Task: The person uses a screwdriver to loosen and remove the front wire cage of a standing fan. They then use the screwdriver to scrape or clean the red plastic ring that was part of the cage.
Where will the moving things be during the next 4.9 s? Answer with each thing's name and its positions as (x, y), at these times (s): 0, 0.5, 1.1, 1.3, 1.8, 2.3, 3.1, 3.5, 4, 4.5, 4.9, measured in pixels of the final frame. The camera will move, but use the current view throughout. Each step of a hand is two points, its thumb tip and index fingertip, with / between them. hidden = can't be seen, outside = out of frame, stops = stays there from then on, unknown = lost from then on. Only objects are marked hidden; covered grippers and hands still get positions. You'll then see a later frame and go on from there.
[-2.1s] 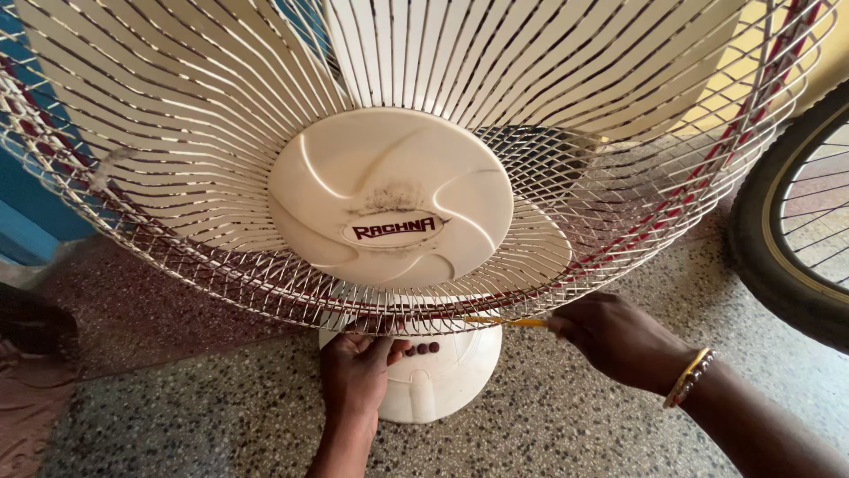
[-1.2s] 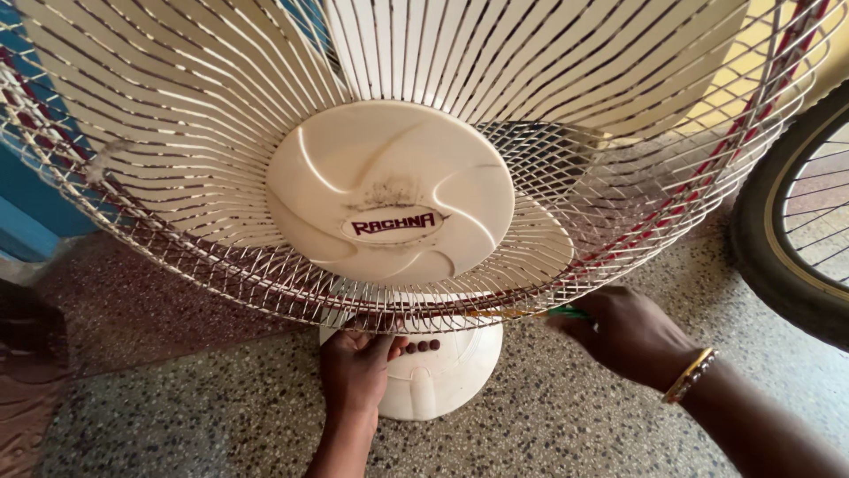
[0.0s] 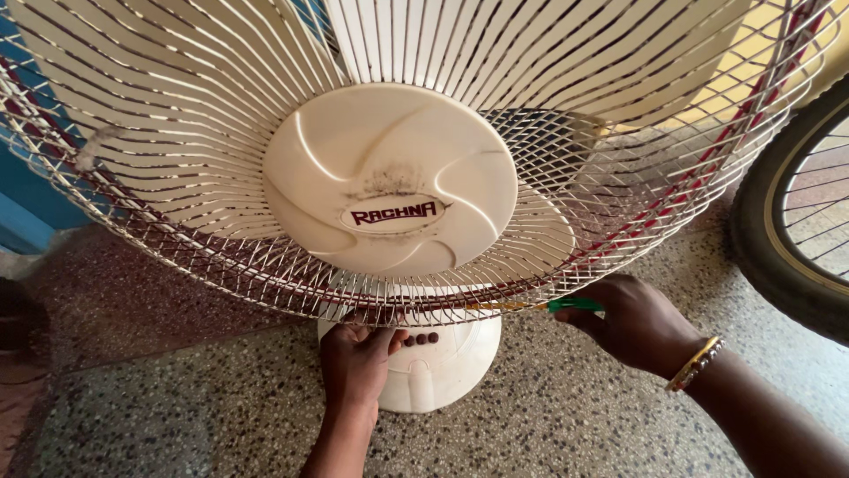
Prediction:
front wire fan cage with logo hub: (390, 179) (396, 182) (407, 185) (409, 186) (414, 188) (412, 188) (416, 186) (413, 188) (412, 188) (415, 187) (419, 190)
right hand: (554, 316)/(556, 308) (556, 309)/(557, 307) (559, 310)/(562, 309) (561, 307)/(566, 304) (555, 307)/(561, 308) (556, 310)/(566, 313) (557, 315)/(565, 305) (556, 312)/(557, 306) (558, 308)/(561, 305) (562, 319)/(577, 317) (559, 325)/(567, 311)

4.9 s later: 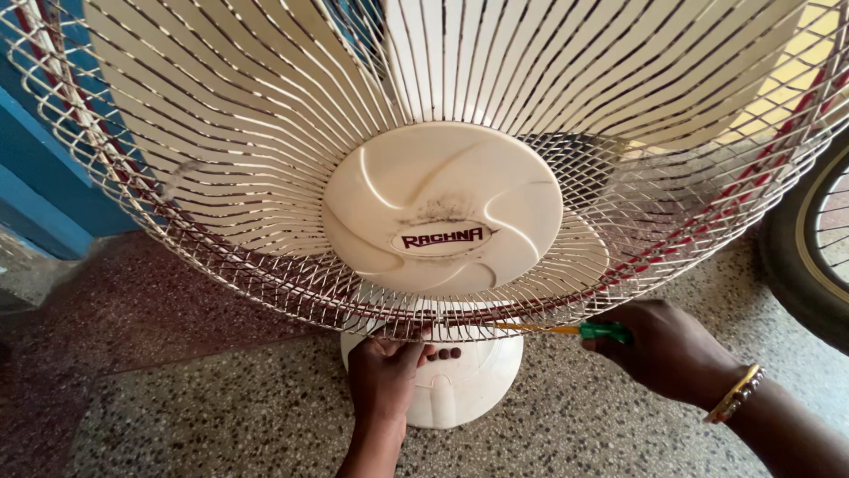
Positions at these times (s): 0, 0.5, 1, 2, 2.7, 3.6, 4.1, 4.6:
front wire fan cage with logo hub: (443, 207) (445, 205) (438, 205) (446, 209) (441, 207) (456, 202) stops

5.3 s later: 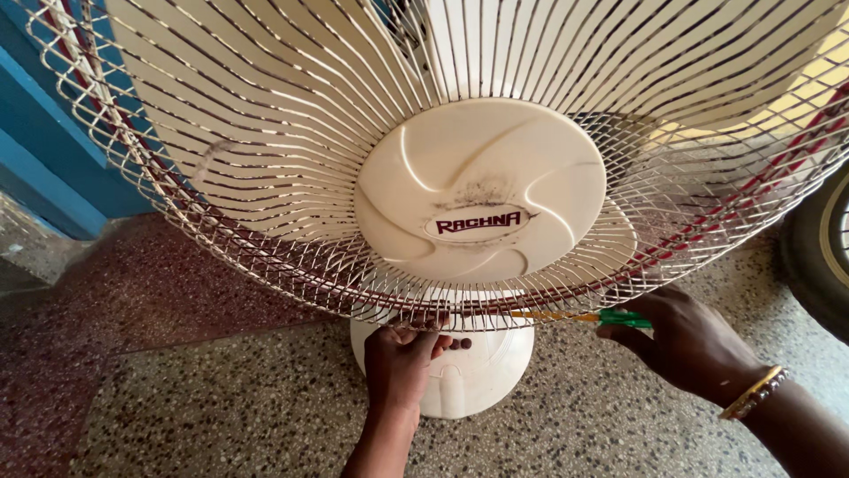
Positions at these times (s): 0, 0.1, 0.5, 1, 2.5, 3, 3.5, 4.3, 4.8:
yellow screwdriver with green handle: (582, 317) (581, 320) (574, 317) (579, 317) (579, 325) (580, 326) (646, 287) (658, 249) (657, 249)
front wire fan cage with logo hub: (480, 190) (480, 190) (470, 192) (478, 192) (483, 191) (484, 191) (458, 181) (426, 186) (414, 173)
left hand: (443, 320)/(442, 329) (442, 322)/(442, 329) (433, 328)/(434, 335) (440, 320)/(438, 328) (442, 320)/(440, 333) (443, 321)/(443, 332) (393, 314)/(380, 318) (325, 317)/(328, 294) (151, 243)/(181, 219)
right hand: (601, 331)/(604, 313) (602, 339)/(617, 328) (599, 327)/(601, 314) (601, 332)/(608, 316) (596, 342)/(606, 322) (591, 342)/(604, 324) (611, 300)/(607, 333) (609, 274)/(604, 273) (606, 275)/(599, 249)

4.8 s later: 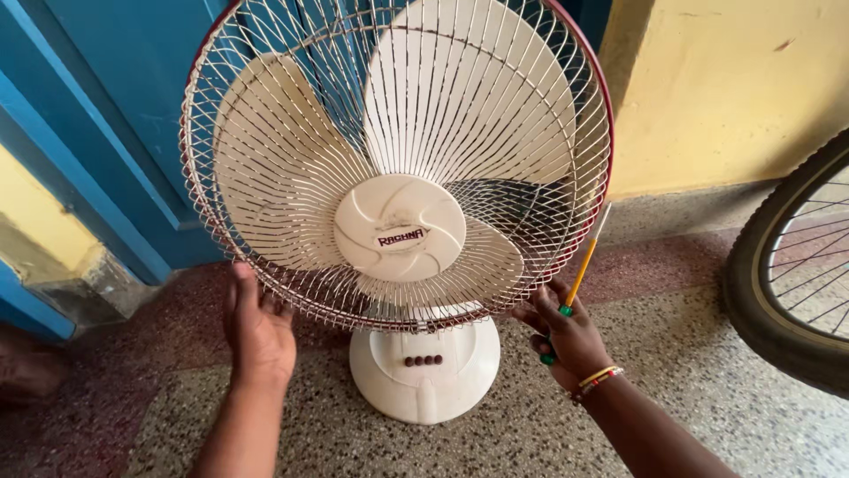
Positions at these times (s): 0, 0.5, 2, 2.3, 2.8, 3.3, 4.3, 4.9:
yellow screwdriver with green handle: (580, 276) (586, 270) (646, 321) (656, 320) (722, 219) (548, 173) (539, 183) (582, 234)
front wire fan cage with logo hub: (399, 227) (401, 217) (481, 364) (493, 362) (524, 364) (538, 356) (539, 367) (540, 383)
red plastic ring: (422, 325) (419, 326) (457, 326) (473, 327) (499, 327) (515, 326) (519, 332) (498, 373)
left hand: (239, 270)/(250, 261) (269, 263)/(257, 263) (325, 292)/(320, 347) (364, 279)/(360, 318) (429, 242)/(424, 248) (442, 235)/(446, 211) (480, 241)/(451, 214) (488, 246)/(453, 261)
right hand: (541, 295)/(544, 279) (540, 286)/(538, 279) (620, 335)/(613, 326) (622, 328)/(620, 328) (636, 256)/(660, 258) (556, 234)/(566, 176) (546, 236)/(568, 177) (603, 242)/(618, 239)

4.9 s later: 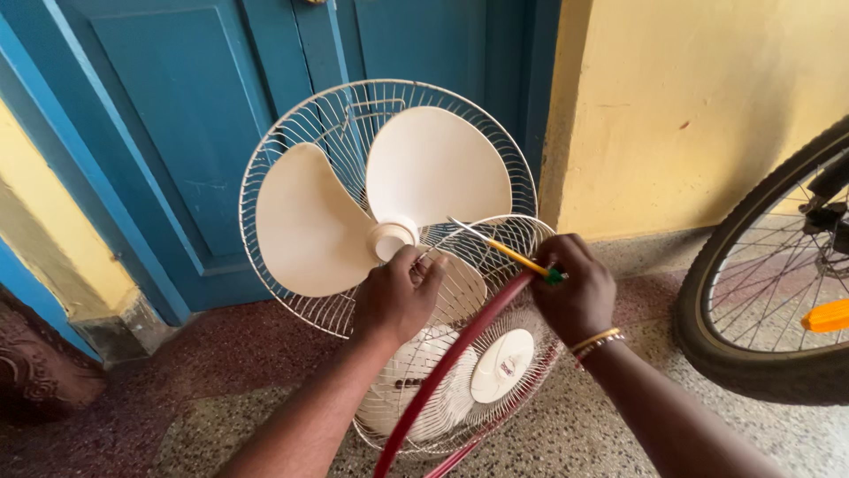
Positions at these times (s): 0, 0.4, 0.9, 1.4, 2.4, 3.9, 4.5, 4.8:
yellow screwdriver with green handle: (512, 255) (638, 306) (714, 280) (713, 271) (578, 186) (659, 203) (574, 285) (526, 250)
front wire fan cage with logo hub: (480, 352) (473, 349) (416, 341) (281, 400) (277, 352) stops
red plastic ring: (458, 356) (546, 393) (564, 363) (543, 347) (533, 293) (508, 308) (415, 307) (393, 353)
left hand: (444, 260)/(424, 273) (413, 255)/(395, 289) (352, 278)/(306, 274) (204, 458)/(167, 419) (283, 406)/(282, 388) (401, 370)/(409, 364) (373, 257)/(358, 269) (381, 299)/(349, 297)
right hand: (526, 260)/(535, 257) (613, 285)/(617, 299) (680, 279)/(677, 294) (683, 272)/(676, 287) (573, 199)/(574, 208) (629, 228)/(613, 234) (548, 324)/(551, 295) (504, 312)/(499, 307)

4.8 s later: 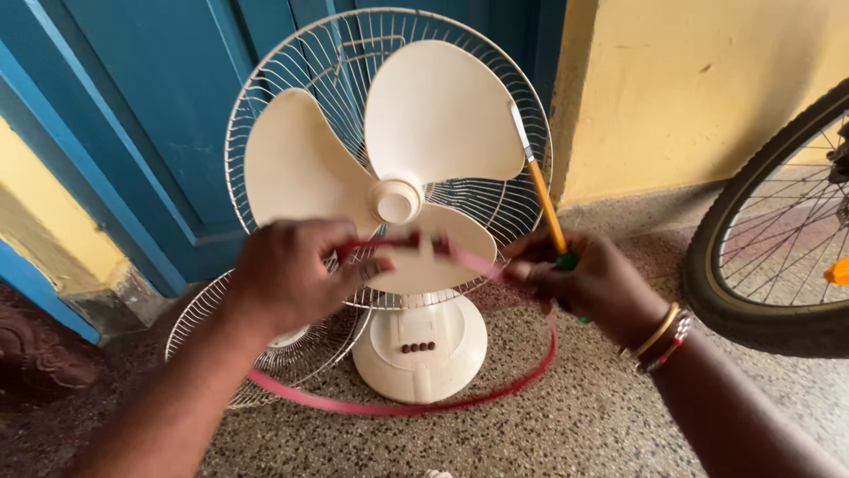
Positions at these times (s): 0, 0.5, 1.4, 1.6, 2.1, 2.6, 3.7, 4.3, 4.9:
yellow screwdriver with green handle: (547, 206) (497, 235) (318, 147) (185, 128) (305, 138) (465, 224) (472, 250) (473, 253) (474, 265)
red plastic ring: (398, 325) (375, 353) (190, 370) (121, 380) (270, 285) (347, 325) (384, 311) (388, 315) (390, 318)
left hand: (382, 266)/(345, 264) (416, 301)/(369, 295) (194, 189)/(222, 164) (151, 143)/(170, 123) (147, 137)/(121, 141) (335, 218)/(350, 212) (345, 219)/(361, 222) (357, 221)/(374, 216) (355, 230)/(376, 226)
right hand: (521, 276)/(514, 271) (489, 301)/(489, 288) (286, 211)/(303, 226) (182, 159)/(178, 230) (308, 234)/(303, 195) (483, 268)/(473, 254) (510, 260)/(505, 251) (505, 261)/(503, 251) (503, 275)/(499, 275)

